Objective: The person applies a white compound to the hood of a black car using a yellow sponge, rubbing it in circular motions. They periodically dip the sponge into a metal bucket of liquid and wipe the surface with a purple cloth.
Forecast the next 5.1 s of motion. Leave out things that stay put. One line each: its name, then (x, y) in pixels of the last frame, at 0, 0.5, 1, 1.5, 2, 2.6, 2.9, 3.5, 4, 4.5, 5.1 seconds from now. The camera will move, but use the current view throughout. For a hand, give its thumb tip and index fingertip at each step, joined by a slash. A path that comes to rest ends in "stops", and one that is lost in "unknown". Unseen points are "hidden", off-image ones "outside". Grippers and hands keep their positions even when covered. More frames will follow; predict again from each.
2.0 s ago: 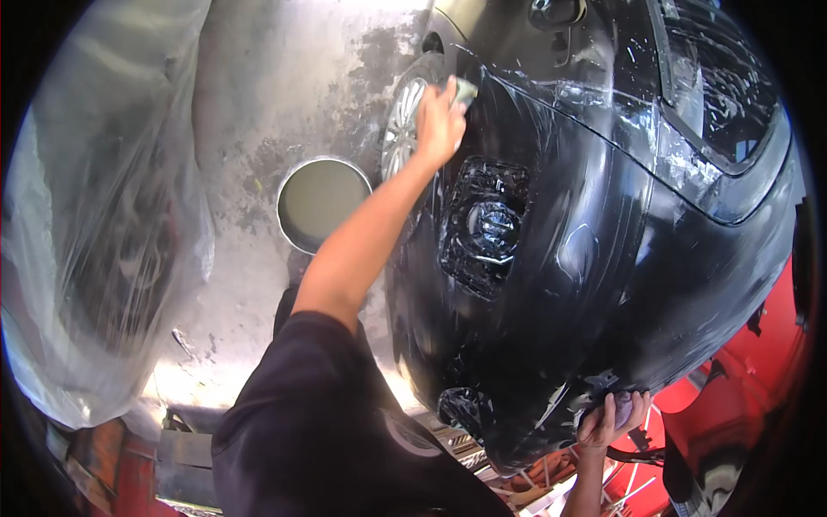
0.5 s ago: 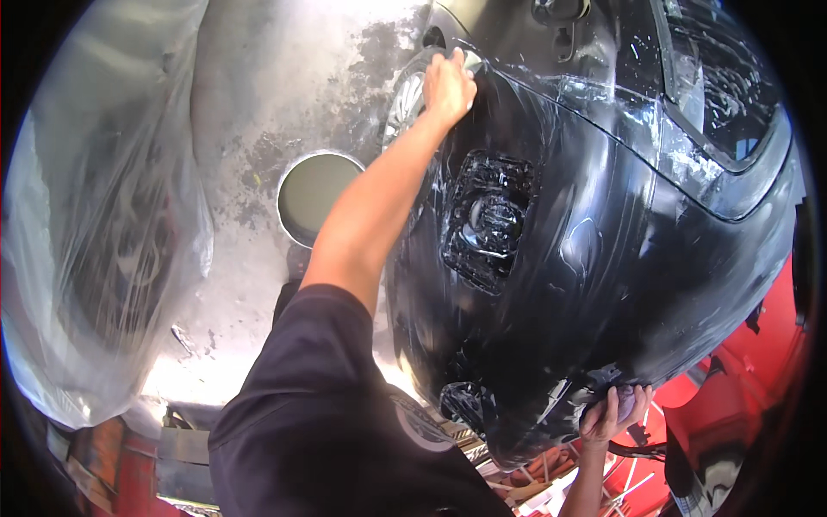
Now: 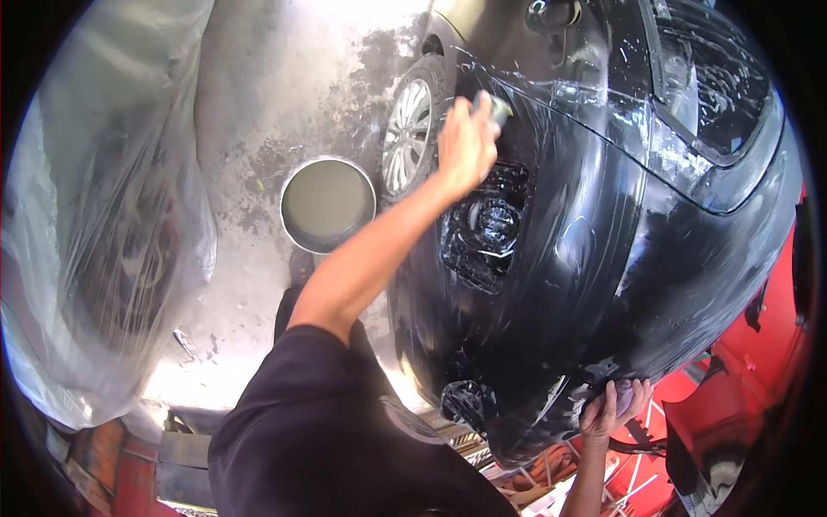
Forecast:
gray-green sanding block: (495, 110) (523, 136) (518, 90) (498, 69) (486, 97) (471, 96) (465, 93) (476, 108) (465, 100) (457, 97) (448, 171)
yellow-backed gray sandpaper: (496, 110) (524, 136) (519, 90) (498, 69) (486, 97) (472, 96) (465, 93) (477, 108) (466, 100) (458, 97) (449, 171)
left hand: (492, 128)/(485, 99) (516, 145)/(508, 116) (518, 110)/(503, 80) (502, 93)/(486, 66) (481, 119)/(474, 91) (462, 109)/(461, 81) (461, 106)/(455, 80) (469, 116)/(465, 86) (456, 118)/(454, 89) (452, 123)/(449, 94) (446, 183)/(444, 152)
right hand: (607, 401)/(614, 382) (607, 398)/(613, 382) (606, 397)/(613, 381) (607, 393)/(613, 377) (607, 397)/(612, 380) (596, 413)/(612, 389) (594, 415)/(613, 388) (596, 414)/(613, 389) (604, 405)/(616, 384) (611, 398)/(619, 379) (612, 400)/(618, 382)

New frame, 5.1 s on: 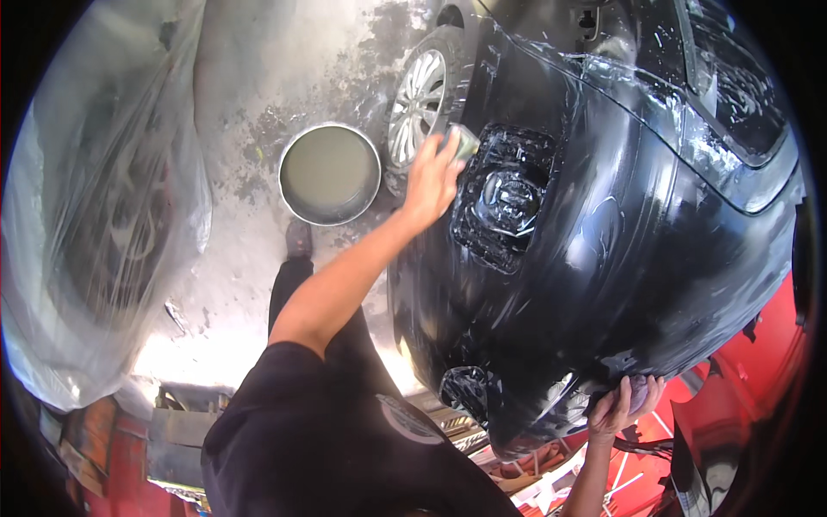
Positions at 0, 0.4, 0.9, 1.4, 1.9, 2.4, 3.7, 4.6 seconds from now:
gray-green sanding block: (463, 141) (497, 102) (516, 108) (516, 53) (531, 51) (526, 99) (358, 412) hidden
yellow-backed gray sandpaper: (464, 141) (498, 102) (517, 108) (518, 53) (531, 51) (526, 99) (355, 407) (402, 367)
purple cloth: (637, 393) (635, 395) (633, 392) (635, 388) (634, 384) (625, 383) (364, 409) hidden
left hand: (460, 153)/(460, 120) (492, 116)/(491, 83) (511, 119)/(505, 88) (519, 74)/(507, 44) (537, 76)/(520, 47) (522, 112)/(512, 78) (352, 436)/(320, 401) outside
right hand: (621, 395)/(629, 376) (619, 396)/(627, 376) (616, 394)/(625, 376) (617, 390)/(626, 373) (617, 388)/(625, 372) (606, 385)/(616, 369) (352, 417)/(353, 383) (405, 394)/(409, 372)

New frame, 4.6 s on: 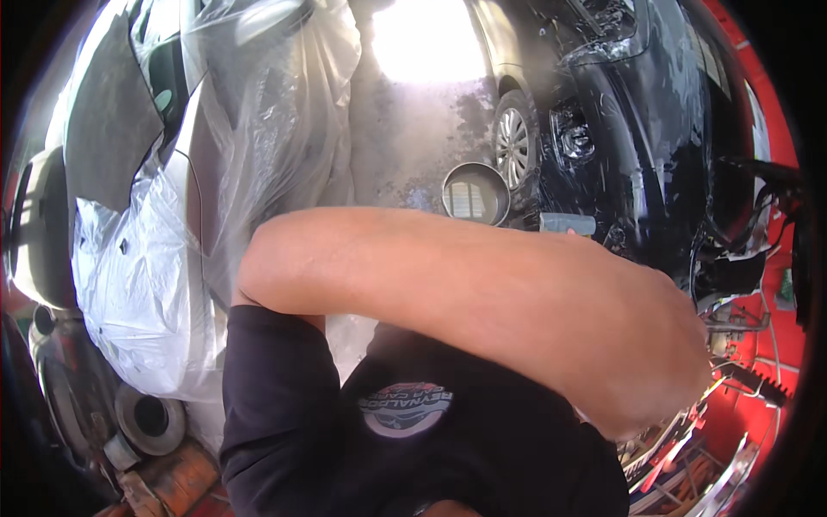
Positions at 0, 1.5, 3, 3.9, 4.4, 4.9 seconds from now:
gray-green sanding block: hidden (538, 95) (560, 119) (566, 143) (563, 149) (563, 110)
yellow-backed gray sandpaper: (567, 224) (523, 97) (557, 116) (566, 138) (561, 143) (566, 106)
purple cloth: hidden hidden (530, 118) (541, 145) (534, 144) (540, 104)
left hand: (610, 374)/(633, 353) (521, 71)/(531, 94) (555, 108)/(556, 109) (567, 135)/(566, 130) (562, 138)/(561, 136) (562, 103)/(566, 104)
right hand: (577, 243)/(574, 237) (531, 99)/(538, 88) (563, 127)/(581, 120) (562, 149)/(574, 150) (550, 148)/(573, 144) (554, 115)/(577, 111)

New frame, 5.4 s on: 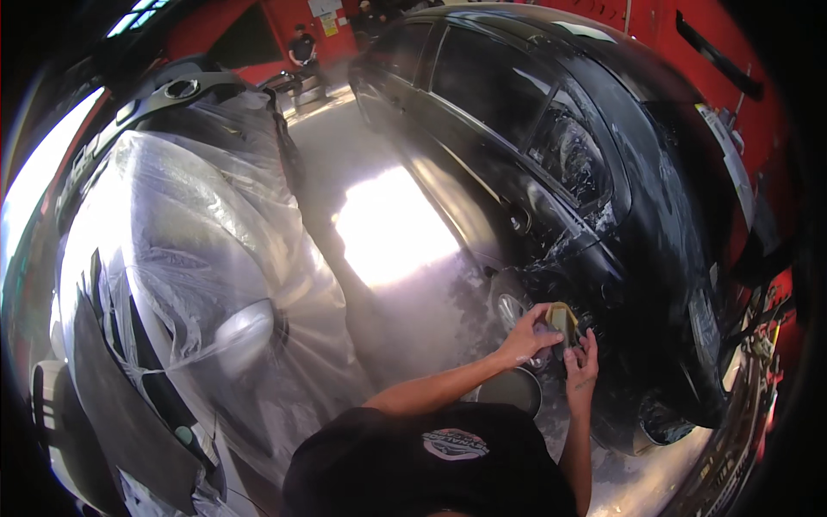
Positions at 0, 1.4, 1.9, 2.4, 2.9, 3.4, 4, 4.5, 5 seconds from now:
gray-green sanding block: (562, 324) (597, 374) (609, 376) (622, 377) (604, 365) (605, 369) (592, 374) stops
yellow-backed gray sandpaper: (560, 321) (577, 374) (585, 384) (587, 363) (591, 355) (619, 355) (608, 353) (614, 355) (615, 357)
left hand: (561, 338)/(560, 311) (581, 374)/(579, 366) (583, 383)/(584, 376) (577, 363)/(576, 354) (590, 371)/(593, 347) (592, 375)/(595, 350) (588, 369)/(588, 355) (593, 371)/(596, 350) (594, 371)/(598, 347)
right hand: (568, 352)/(584, 333) (597, 386)/(612, 357) (600, 386)/(621, 360) (621, 385)/(635, 360) (603, 381)/(618, 352) (598, 386)/(616, 358) (604, 380)/(613, 359) (592, 384)/(608, 356) (591, 385)/(608, 356)

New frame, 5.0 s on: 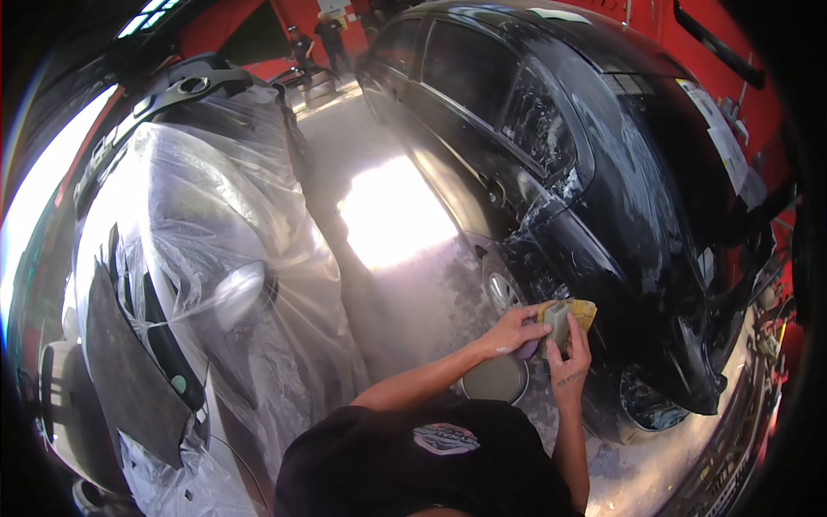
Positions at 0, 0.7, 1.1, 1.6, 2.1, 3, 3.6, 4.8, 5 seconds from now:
gray-green sanding block: (556, 328) (555, 330) (552, 332) (549, 321) (571, 335) (551, 330) (479, 395) (482, 374) (482, 372)
yellow-backed gray sandpaper: (575, 314) (576, 316) (570, 322) (569, 322) (589, 330) (550, 329) (479, 395) (482, 374) (482, 372)
purple cloth: (527, 345) (527, 345) (524, 354) (520, 348) (540, 352) (536, 308) (612, 241) (598, 239) (601, 239)
left hand: (551, 326)/(558, 304) (549, 333)/(555, 310) (541, 327)/(548, 313) (538, 326)/(540, 311) (559, 339)/(563, 310) (560, 308)/(567, 303) (601, 257)/(616, 250) (589, 238)/(605, 237) (595, 241)/(611, 245)
right hand: (551, 343)/(569, 314) (551, 347)/(570, 319) (549, 346)/(567, 322) (548, 345)/(564, 321) (567, 357)/(586, 334) (549, 329)/(556, 327) (487, 395)/(486, 391) (464, 388)/(462, 392) (484, 366)/(483, 371)

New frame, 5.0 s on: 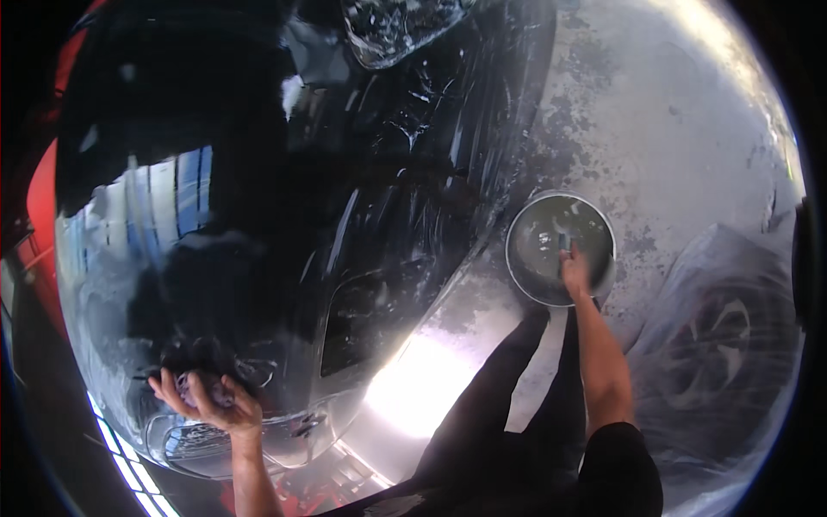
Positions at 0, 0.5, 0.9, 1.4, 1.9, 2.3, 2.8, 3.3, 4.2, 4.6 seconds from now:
gray-green sanding block: (565, 248) (422, 91) (370, 224) (370, 192) (394, 136) (392, 171) (367, 199) (363, 220) (429, 34) (404, 49)
yellow-backed gray sandpaper: (565, 248) (422, 91) (370, 222) (363, 189) (390, 135) (390, 170) (365, 198) (361, 220) (429, 34) (404, 49)
purple cloth: (200, 392) (107, 312) (91, 276) (85, 269) (82, 264) (84, 255) stops
left hand: (217, 379)/(188, 373) (129, 314)/(95, 287) (106, 275)/(74, 235) (101, 267)/(68, 229) (95, 263)/(64, 221) (94, 255)/(65, 214) stops
right hand: (555, 253)/(563, 245) (416, 124)/(459, 63) (366, 235)/(402, 192) (374, 217)/(404, 172) (376, 167)/(429, 107) (376, 198)/(430, 145) (360, 226)/(407, 182) (357, 225)/(394, 185) (403, 90)/(449, 46) (379, 105)/(428, 55)

